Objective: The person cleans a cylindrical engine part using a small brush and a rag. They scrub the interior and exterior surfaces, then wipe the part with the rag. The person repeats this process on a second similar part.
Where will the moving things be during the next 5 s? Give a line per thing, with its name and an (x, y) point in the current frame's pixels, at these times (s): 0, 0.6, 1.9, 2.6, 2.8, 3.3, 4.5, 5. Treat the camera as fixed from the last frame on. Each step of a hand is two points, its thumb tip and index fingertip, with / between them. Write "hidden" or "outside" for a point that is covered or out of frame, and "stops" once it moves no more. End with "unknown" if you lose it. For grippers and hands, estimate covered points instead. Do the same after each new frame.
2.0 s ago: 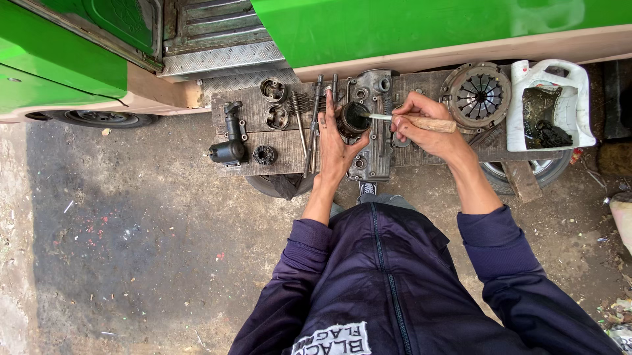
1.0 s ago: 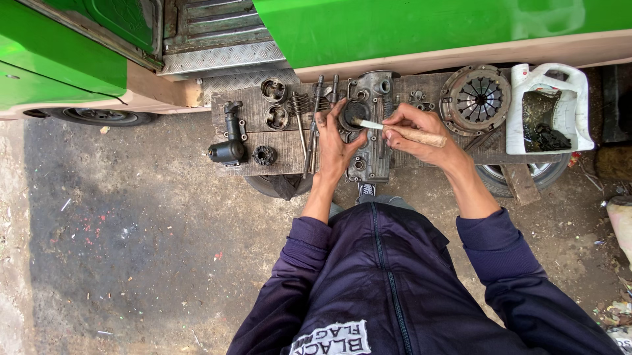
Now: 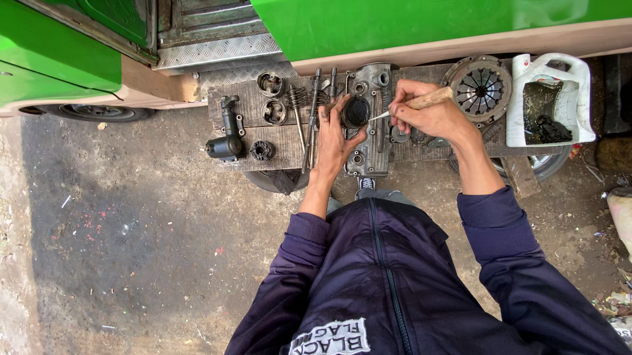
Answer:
metal piston with dark crown: (355, 112) (362, 116) (359, 115) (357, 115) (355, 116) (330, 128) (280, 141) (270, 142)
small wooden-handled brush: (409, 106) (406, 86) (406, 86) (427, 77) (417, 79) (369, 101) (297, 140) (277, 137)
left hand: (366, 131)/(347, 96) (370, 136)/(355, 100) (370, 133)/(348, 100) (371, 133)/(346, 100) (368, 131)/(345, 101) (343, 142)/(318, 117) (287, 156)/(276, 133) (277, 158)/(265, 145)
right hand: (395, 106)/(400, 112) (389, 106)/(394, 101) (388, 99)/(393, 101) (407, 72)/(406, 82) (399, 76)/(396, 87) (357, 102)/(364, 109) (297, 151)/(303, 154) (288, 155)/(289, 151)

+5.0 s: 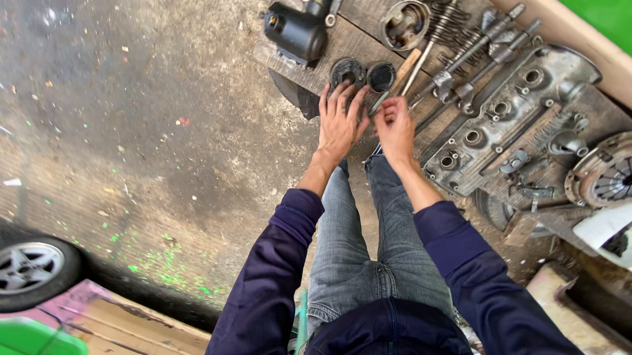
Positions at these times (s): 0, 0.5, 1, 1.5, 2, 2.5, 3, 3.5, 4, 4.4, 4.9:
metal piston with dark crown: (381, 77) (381, 77) (381, 77) (381, 77) (381, 77) (381, 77) (381, 77) (381, 77) (381, 77) (367, 88) (335, 126)
dark rag: (307, 103) (307, 103) (309, 101) (273, 92) (274, 99) (282, 99) (308, 113) (378, 130) (372, 118) (365, 124) (344, 148)
left hand: (365, 113)/(365, 85) (297, 141)/(289, 127) (301, 132)/(292, 123) (274, 131)/(272, 126) (251, 112)/(254, 108) (248, 112)/(250, 109) (293, 116)/(288, 112) (366, 133)/(350, 113) (357, 100)/(363, 62) (356, 106)/(356, 68) (344, 131)/(312, 107)
right hand: (378, 111)/(382, 105) (312, 134)/(313, 128) (306, 125)/(314, 119) (294, 130)/(296, 128) (312, 136)/(313, 120) (310, 112)/(312, 112) (326, 139)/(326, 139) (373, 138)/(394, 123) (369, 115)/(392, 97) (374, 115)/(388, 100) (352, 170)/(357, 157)

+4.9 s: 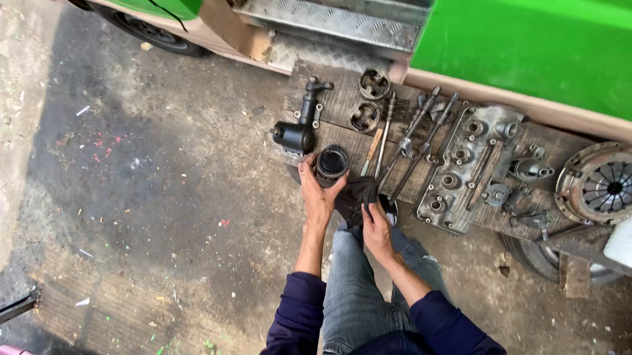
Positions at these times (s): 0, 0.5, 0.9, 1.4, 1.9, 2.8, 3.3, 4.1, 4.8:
metal piston with dark crown: (332, 164) (295, 210) (303, 208) (300, 218) (395, 254) (446, 249) (456, 242) (482, 253) (485, 241)
dark rag: (354, 197) (341, 202) (339, 198) (335, 234) (414, 283) (465, 259) (468, 249) (473, 247) (478, 251)
left hand: (345, 173)/(315, 156) (312, 213)/(282, 200) (316, 215)/(290, 199) (316, 223)/(287, 203) (406, 262)/(379, 223) (443, 255)/(449, 221) (452, 249)/(437, 211) (461, 265)/(494, 236) (465, 251)/(478, 213)
right hand: (363, 214)/(366, 202) (350, 220)/(339, 206) (342, 223)/(327, 209) (345, 251)/(339, 228) (435, 285)/(440, 268) (459, 288)/(462, 255) (504, 254)/(492, 212) (474, 230)/(486, 219) (481, 239)/(493, 205)

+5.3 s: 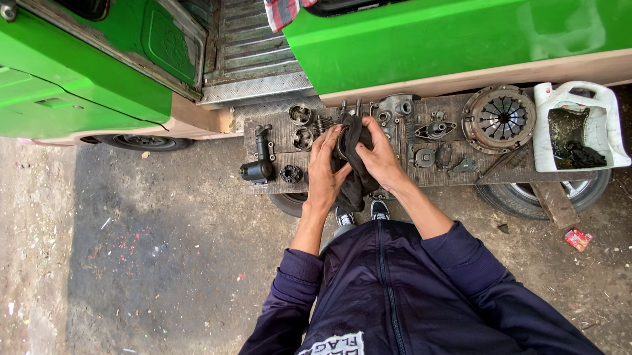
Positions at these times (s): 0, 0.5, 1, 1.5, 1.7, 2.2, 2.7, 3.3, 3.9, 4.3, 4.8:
metal piston with dark crown: (346, 142) (350, 146) (341, 138) (343, 141) (342, 141) (340, 141) (344, 140) (342, 139) (348, 138) (339, 138) (325, 129)
left hand: (354, 165)/(338, 126) (354, 169)/(345, 129) (351, 155)/(327, 124) (350, 160)/(332, 126) (349, 163)/(332, 125) (350, 160)/(331, 126) (354, 159)/(336, 123) (350, 159)/(332, 122) (357, 161)/(338, 124) (349, 158)/(329, 123) (336, 144)/(306, 121)
right hand: (354, 143)/(352, 127) (357, 136)/(362, 130) (357, 143)/(354, 121) (353, 131)/(348, 122) (353, 147)/(348, 121) (354, 141)/(347, 123) (359, 133)/(356, 126) (358, 128)/(355, 121) (360, 127)/(357, 122) (346, 138)/(348, 121) (386, 130)/(361, 117)

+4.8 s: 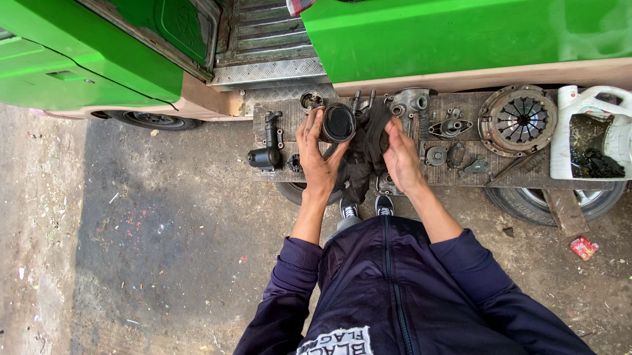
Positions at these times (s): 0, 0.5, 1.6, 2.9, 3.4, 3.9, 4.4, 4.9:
metal piston with dark crown: (338, 123) (334, 116) (341, 119) (314, 138) (319, 148) (328, 151) (331, 152) (343, 153)
dark rag: (368, 146) (354, 152) (362, 150) (370, 146) (370, 149) (374, 147) (379, 148) (381, 144)
left hand: (347, 139)/(319, 114) (344, 133)/(318, 106) (354, 134)/(338, 107) (312, 140)/(307, 129) (315, 149)/(312, 139) (323, 154)/(321, 143) (327, 155)/(324, 142) (343, 156)/(338, 142)
right hand: (401, 127)/(376, 113) (349, 152)/(352, 139) (387, 149)/(366, 134) (408, 114)/(376, 119) (393, 119)/(382, 117) (399, 118)/(380, 115) (415, 117)/(397, 116) (400, 118)/(381, 116)

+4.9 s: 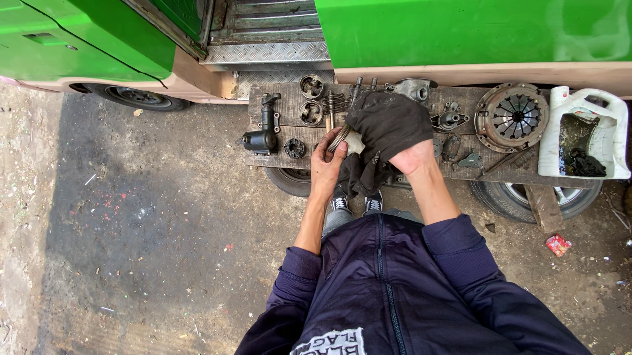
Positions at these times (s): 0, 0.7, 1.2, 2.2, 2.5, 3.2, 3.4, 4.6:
metal piston with dark crown: (346, 140) (338, 132) (340, 124) (333, 119) (342, 123) (342, 117) (346, 117) (335, 111)
dark rag: (385, 132) (362, 134) (363, 134) (357, 126) (358, 133) (364, 123) (363, 131) (361, 121)
left hand: (346, 143)/(341, 129) (348, 130)/(334, 123) (346, 130)/(333, 114) (345, 121)/(326, 107) (354, 133)/(338, 109) (353, 125)/(335, 106) (355, 124)/(337, 105) (342, 123)/(328, 119)
right hand: (406, 106)/(387, 104) (370, 133)/(358, 120) (371, 131)/(364, 117) (360, 146)/(356, 131) (367, 108)/(366, 125) (364, 127)/(367, 124) (360, 119)/(369, 126) (353, 134)/(354, 123)

